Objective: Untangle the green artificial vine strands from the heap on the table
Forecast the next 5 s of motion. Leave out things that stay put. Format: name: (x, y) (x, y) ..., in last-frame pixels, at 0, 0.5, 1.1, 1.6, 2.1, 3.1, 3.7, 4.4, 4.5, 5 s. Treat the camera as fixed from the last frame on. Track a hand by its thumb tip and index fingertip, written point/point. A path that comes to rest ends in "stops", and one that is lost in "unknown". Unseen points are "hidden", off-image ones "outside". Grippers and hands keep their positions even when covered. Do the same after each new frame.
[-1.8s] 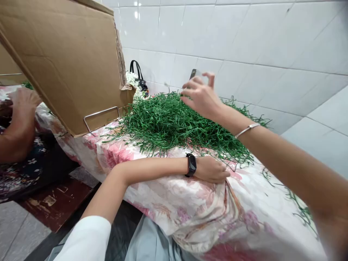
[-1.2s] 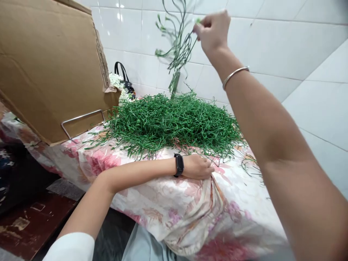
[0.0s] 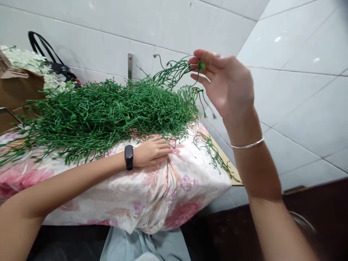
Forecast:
green artificial vine sprig: (177, 74) (157, 118) (147, 130) (151, 135) (157, 120) (157, 126) (154, 139) (154, 137) (154, 137) (152, 144)
left hand: (169, 157)/(173, 154) (156, 137)/(157, 136) (139, 96)/(149, 105) (152, 135)/(153, 135) (142, 123)/(141, 121) (154, 124)/(160, 123) (160, 130)/(149, 136) (156, 130)/(157, 126) (155, 130)/(157, 128) (156, 134)/(157, 137)
right hand: (211, 59)/(196, 56) (184, 108)/(178, 93) (172, 130)/(164, 115) (167, 133)/(164, 119) (179, 118)/(178, 113) (170, 134)/(172, 125) (167, 129)/(167, 128) (165, 135)/(164, 135) (166, 134)/(164, 133) (163, 135)/(163, 136)

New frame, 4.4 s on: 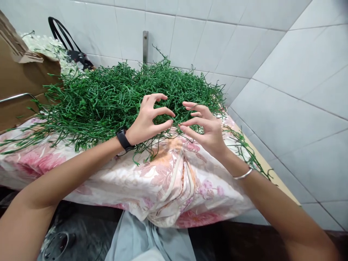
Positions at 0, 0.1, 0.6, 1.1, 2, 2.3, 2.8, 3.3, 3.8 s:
green artificial vine sprig: (169, 130) (168, 130) (166, 138) (166, 137) (165, 139) (167, 139) (166, 142) (164, 142) (164, 135)
left hand: (171, 121)/(173, 117) (170, 121)/(173, 119) (171, 126)/(172, 130) (178, 132)/(177, 131) (178, 136)/(176, 136) (178, 134)/(179, 133) (174, 133)/(178, 119) (176, 136)/(180, 117) (175, 123)/(176, 115)
right hand: (183, 128)/(182, 128) (184, 127)/(182, 125) (181, 128)/(180, 129) (181, 130)/(181, 116) (185, 122)/(186, 112) (187, 121)/(186, 113) (195, 116)/(194, 105) (179, 137)/(180, 119) (187, 123)/(187, 113)

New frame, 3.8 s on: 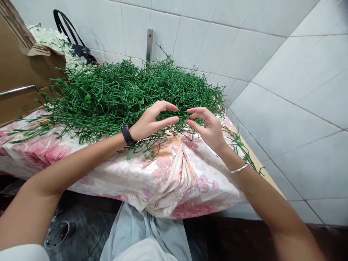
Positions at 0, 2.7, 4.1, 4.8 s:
green artificial vine sprig: (166, 132) (156, 139) (162, 145) (163, 142)
left hand: (177, 121)/(178, 113) (169, 121)/(174, 121) (172, 129)/(173, 130) (179, 128)/(175, 132)

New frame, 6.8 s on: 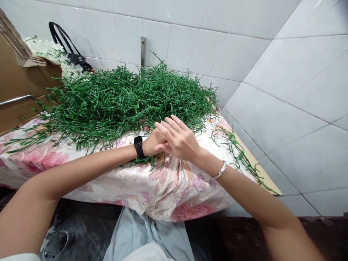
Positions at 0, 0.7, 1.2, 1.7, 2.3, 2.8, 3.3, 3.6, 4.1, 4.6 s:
green artificial vine sprig: (153, 158) (157, 153) (158, 154) (156, 157) (151, 159) (148, 160) (148, 155) (152, 151) (152, 109) (117, 97)
right hand: (156, 148)/(155, 124) (171, 134)/(171, 124) (181, 126)/(176, 118) (189, 112)/(180, 121) (191, 107)/(181, 122) (276, 81)/(258, 88) (188, 119)/(186, 111) (177, 135)/(177, 127) (170, 136)/(161, 135) (174, 137)/(158, 134)

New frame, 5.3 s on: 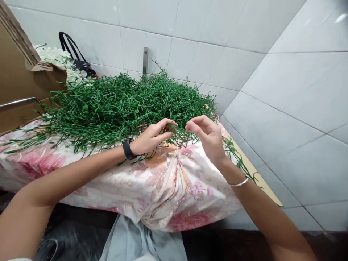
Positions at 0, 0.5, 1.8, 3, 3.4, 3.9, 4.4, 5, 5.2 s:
green artificial vine sprig: (166, 138) (172, 141) (169, 143) (169, 141) (167, 140) (167, 145) (167, 139) stops
left hand: (173, 133)/(179, 125) (177, 141)/(183, 133) (175, 132)/(176, 131) (178, 136)/(177, 132) (175, 133)/(173, 131) (175, 133)/(174, 136) (174, 131)/(172, 128) (168, 128)/(171, 122) (171, 130)/(171, 123)
right hand: (190, 126)/(190, 125) (182, 139)/(181, 135) (181, 138)/(181, 134) (183, 133)/(184, 142) (178, 138)/(179, 138) (180, 141)/(177, 135) (182, 136)/(180, 137) (209, 124)/(207, 126) (209, 128)/(208, 130)

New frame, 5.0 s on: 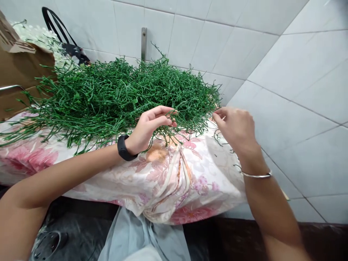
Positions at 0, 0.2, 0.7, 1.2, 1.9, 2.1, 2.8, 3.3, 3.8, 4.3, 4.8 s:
green artificial vine sprig: (167, 129) (170, 131) (174, 135) (175, 131) (178, 129) (178, 130) (178, 135) (172, 134) stops
left hand: (172, 119)/(176, 113) (175, 121)/(176, 114) (183, 132)/(182, 127) (178, 129)/(179, 125) (178, 128)/(178, 126) (177, 130)/(176, 130) (178, 137)/(176, 132) (180, 126)/(174, 126) (180, 126)/(178, 121) (180, 123)/(179, 122) (181, 127)/(181, 123)
right hand: (216, 115)/(214, 117) (215, 119)/(214, 122) (183, 139)/(185, 133) (189, 131)/(198, 131) (191, 132)/(201, 133) (191, 132)/(200, 131) (188, 134)/(191, 131) (178, 133)/(184, 125) (185, 127)/(182, 125) (185, 127)/(185, 119) (187, 124)/(186, 126)

